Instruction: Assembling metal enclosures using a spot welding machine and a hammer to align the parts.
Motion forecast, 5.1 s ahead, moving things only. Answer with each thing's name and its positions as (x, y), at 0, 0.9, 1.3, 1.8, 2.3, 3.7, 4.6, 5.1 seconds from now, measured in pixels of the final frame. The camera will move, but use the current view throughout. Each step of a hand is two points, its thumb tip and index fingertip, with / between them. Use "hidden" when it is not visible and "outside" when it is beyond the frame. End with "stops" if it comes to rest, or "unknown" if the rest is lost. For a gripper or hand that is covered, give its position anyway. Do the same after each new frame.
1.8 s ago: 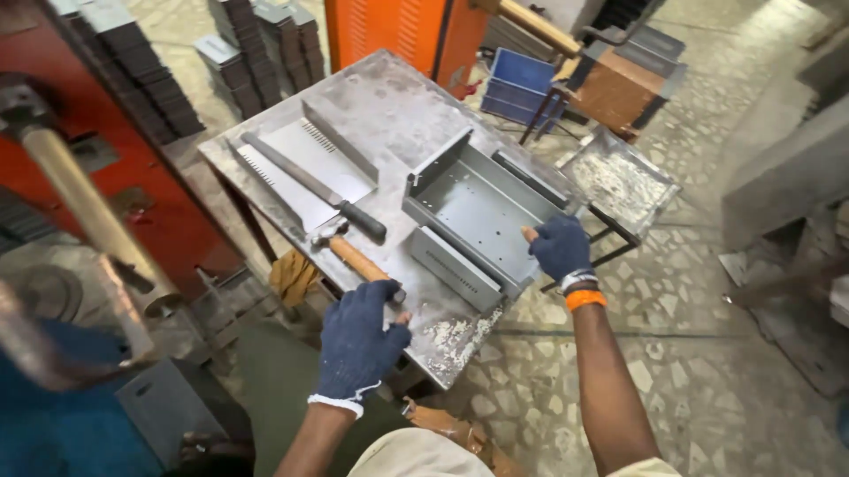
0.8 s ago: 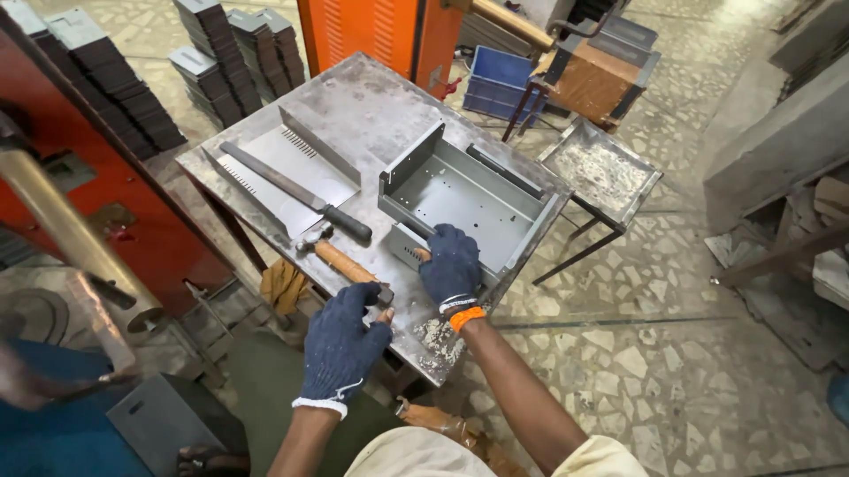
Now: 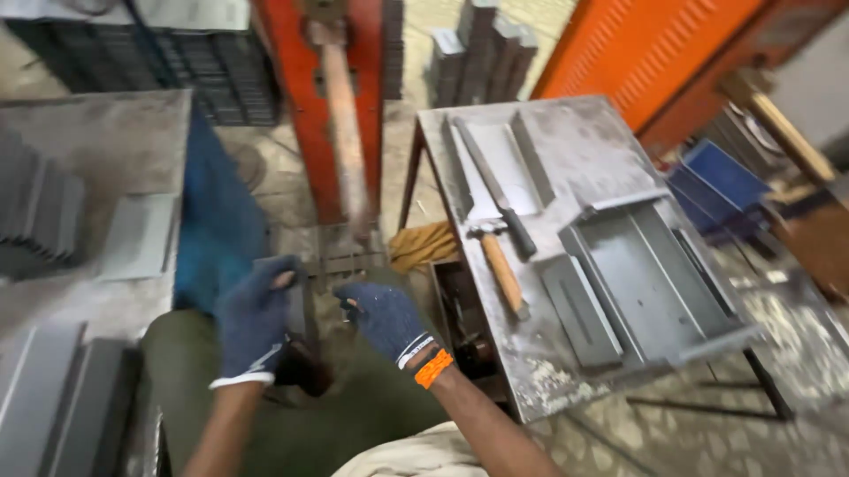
gray perforated metal enclosure body: (93, 411) outside (191, 226) (246, 223) (148, 211) (412, 223) (403, 214) (392, 162)
gray vented end panel: (138, 236) (138, 236) (138, 236) (156, 244) (55, 327) (306, 279) (309, 271) (298, 215)
left hand: (288, 282)/(295, 266) (95, 348)/(108, 304) (141, 246)/(105, 220) (188, 254)/(185, 255) (74, 311)/(113, 297) (289, 280)/(327, 298) (347, 312)/(304, 267) (349, 276)/(287, 209)
right hand: (345, 305)/(340, 298) (141, 340)/(78, 265) (234, 288)/(263, 252) (270, 281)/(294, 254) (182, 279)/(229, 243) (402, 292)/(399, 273) (402, 284)/(396, 268) (374, 208)/(389, 204)

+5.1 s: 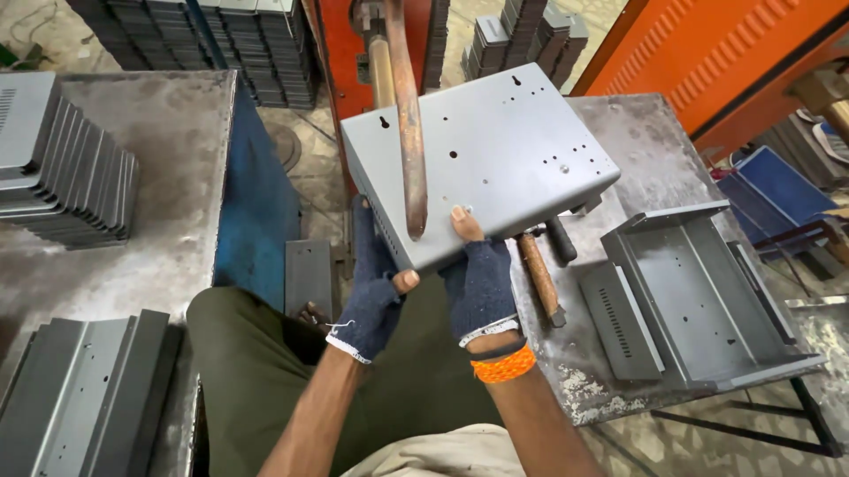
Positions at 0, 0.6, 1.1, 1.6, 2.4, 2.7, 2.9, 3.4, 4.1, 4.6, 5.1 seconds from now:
gray perforated metal enclosure body: (480, 162) (473, 153) (470, 153) (467, 155) (489, 155) (473, 181) (458, 192) (480, 170) (490, 162) (484, 153) (483, 149)
gray vented end panel: (375, 205) (373, 196) (372, 195) (373, 198) (389, 202) (410, 275) (429, 291) (462, 267) (469, 271) (491, 257) (488, 255)
left hand: (416, 273)/(359, 196) (421, 262)/(356, 189) (422, 266)/(356, 185) (424, 264)/(355, 187) (423, 265)/(376, 187) (346, 224)/(322, 182) (346, 237)/(362, 192) (383, 222)/(404, 203) (382, 221)/(405, 204) (445, 249)/(412, 198) (442, 256)/(386, 194)
right hand: (455, 207)/(465, 203) (458, 197)/(460, 198) (463, 195)/(461, 195) (462, 195)/(460, 192) (472, 197)/(472, 195) (495, 240)/(502, 227) (516, 236)/(506, 227) (545, 211)/(526, 209) (561, 223)/(545, 209) (554, 185)/(548, 179) (551, 190)/(544, 185)

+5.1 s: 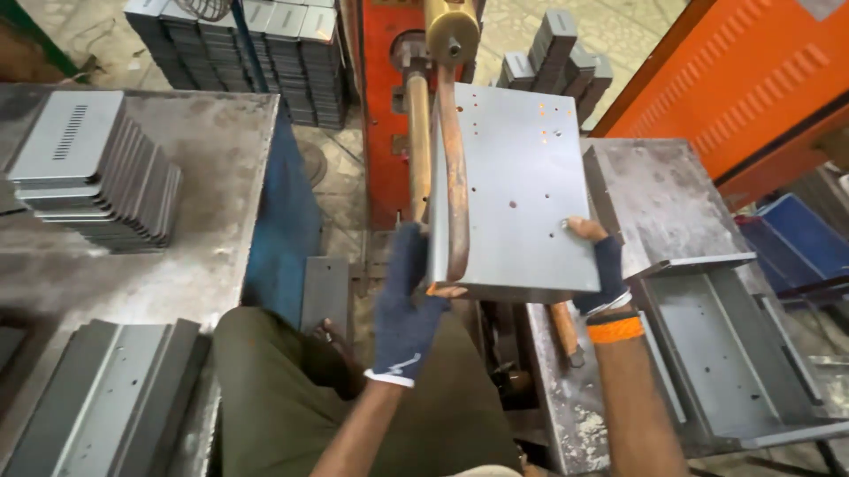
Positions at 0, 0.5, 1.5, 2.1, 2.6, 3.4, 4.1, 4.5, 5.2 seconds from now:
gray perforated metal enclosure body: (511, 189) (456, 188) (415, 185) (465, 234) (453, 250) (449, 250) (452, 258) (432, 210) (441, 225)
gray vented end panel: (511, 293) (441, 294) (382, 280) (400, 288) (403, 306) (413, 314) (417, 305) (390, 266) (393, 272)
wooden-handled ball-peen hammer: (564, 327) (564, 327) (564, 327) (564, 327) (554, 293) (553, 382) (533, 403) (570, 396) (541, 408)
left hand: (466, 292)/(416, 228) (391, 286)/(352, 226) (332, 259)/(319, 235) (419, 284)/(391, 263) (418, 292)/(389, 288) (412, 299)/(393, 283) (380, 295)/(401, 314) (356, 280)/(380, 256) (362, 285)/(386, 262)
right hand: (574, 232)/(567, 226) (518, 240)/(508, 229) (477, 233)/(481, 215) (470, 276)/(466, 270) (549, 302)/(555, 297) (527, 376)/(518, 363) (500, 383)/(502, 362) (534, 393)/(556, 353) (508, 390)/(514, 363)

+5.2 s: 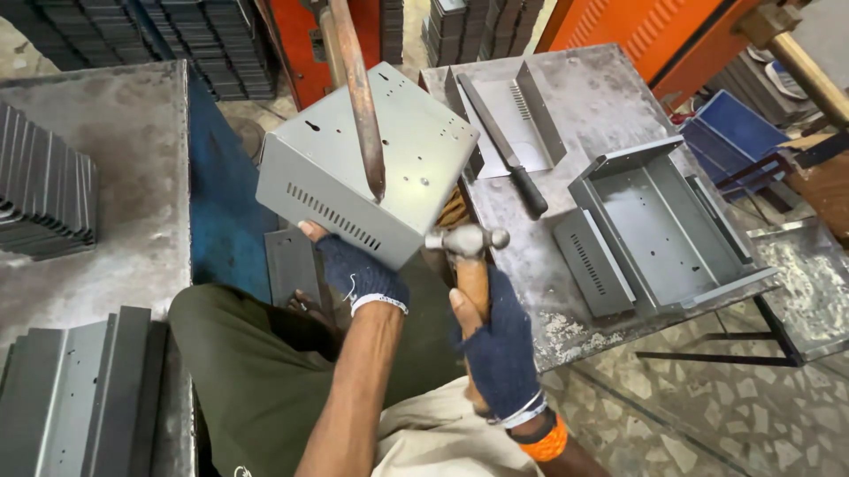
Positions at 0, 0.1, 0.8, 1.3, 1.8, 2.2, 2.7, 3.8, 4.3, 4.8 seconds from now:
gray perforated metal enclosure body: (374, 156) (377, 157) (418, 219) (428, 191) (452, 173) (459, 168) (461, 171) (408, 243) (274, 218) (262, 190)
gray vented end panel: (334, 212) (337, 210) (341, 217) (345, 210) (356, 199) (358, 200) (360, 205) (341, 263) (157, 142) (156, 109)
wooden-handled ball-peen hammer: (472, 289) (476, 290) hidden hidden (473, 221) stops
left hand: (301, 227)/(328, 206) (301, 226)/(329, 205) (337, 201)/(311, 181) (359, 195)/(330, 148) (373, 209)/(347, 149) (375, 209)/(352, 152) (376, 214)/(353, 157) (278, 246)/(291, 223) (339, 192)/(324, 213) (339, 172)/(321, 179)
right hand: (459, 297)/(463, 273) (464, 297)/(466, 283) (503, 179)/(502, 162) (411, 159)/(419, 161) (425, 153)/(440, 156) (423, 146)/(438, 156) (426, 147)/(443, 160) (421, 185)/(448, 228) (419, 203)/(421, 179) (372, 223)/(383, 153)

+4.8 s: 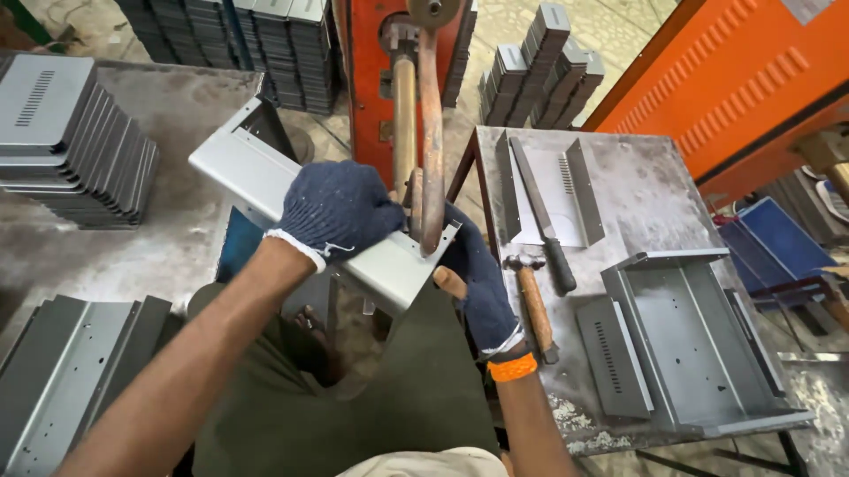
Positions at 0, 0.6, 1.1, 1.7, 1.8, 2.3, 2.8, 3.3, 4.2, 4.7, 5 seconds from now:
gray perforated metal enclosure body: (318, 212) (307, 201) (312, 196) (314, 196) (317, 193) (325, 184) (333, 203) (295, 277) (339, 300) (360, 320) (480, 373)
gray vented end panel: (245, 122) (242, 109) (253, 101) (247, 106) (252, 103) (258, 94) (272, 103) (191, 222) (246, 277) (274, 296) (391, 311)
wooden-handled ball-peen hammer: (533, 305) (533, 305) (533, 305) (533, 305) (533, 305) (533, 305) (533, 305) (521, 282) (515, 358) (535, 278) (541, 284)
left hand: (393, 209)/(373, 211) (389, 204)/(374, 201) (392, 203)/(379, 197) (394, 202)/(384, 198) (393, 192)/(384, 193) (403, 184)/(390, 175) (408, 201)/(397, 193) (370, 244)/(353, 265) (394, 253)/(367, 276) (413, 277)/(393, 294) (566, 360)/(527, 386)
right hand: (417, 267)/(440, 200) (421, 264)/(444, 208) (419, 260)/(443, 210) (439, 263)/(451, 224) (447, 260)/(451, 227) (492, 209)/(443, 199) (490, 227)/(444, 219) (502, 282)/(521, 277) (502, 342)/(494, 338) (536, 285)/(533, 256) (634, 298)/(593, 333)

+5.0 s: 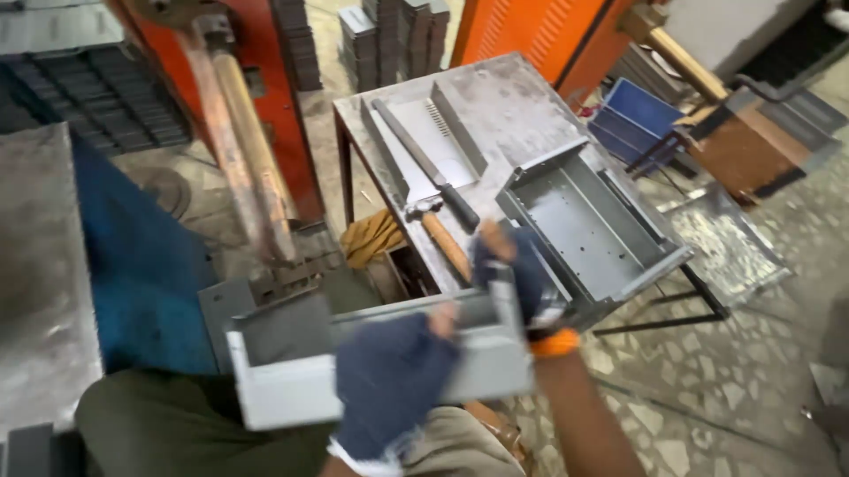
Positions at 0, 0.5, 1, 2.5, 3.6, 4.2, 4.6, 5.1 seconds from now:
gray perforated metal enclosure body: (382, 360) (620, 198) (626, 215) hidden hidden hidden hidden hidden
gray vented end panel: (265, 344) (673, 155) (684, 176) hidden hidden hidden hidden hidden
left hand: (446, 314)/(426, 353) (519, 379)/(532, 339) (469, 351)/(476, 334) outside outside outside outside outside
right hand: (494, 229)/(477, 275) (562, 215)/(579, 206) (553, 229)/(563, 208) (113, 312)/(100, 258) outside (86, 259)/(62, 222) (108, 253)/(88, 222) (113, 254)/(90, 224)

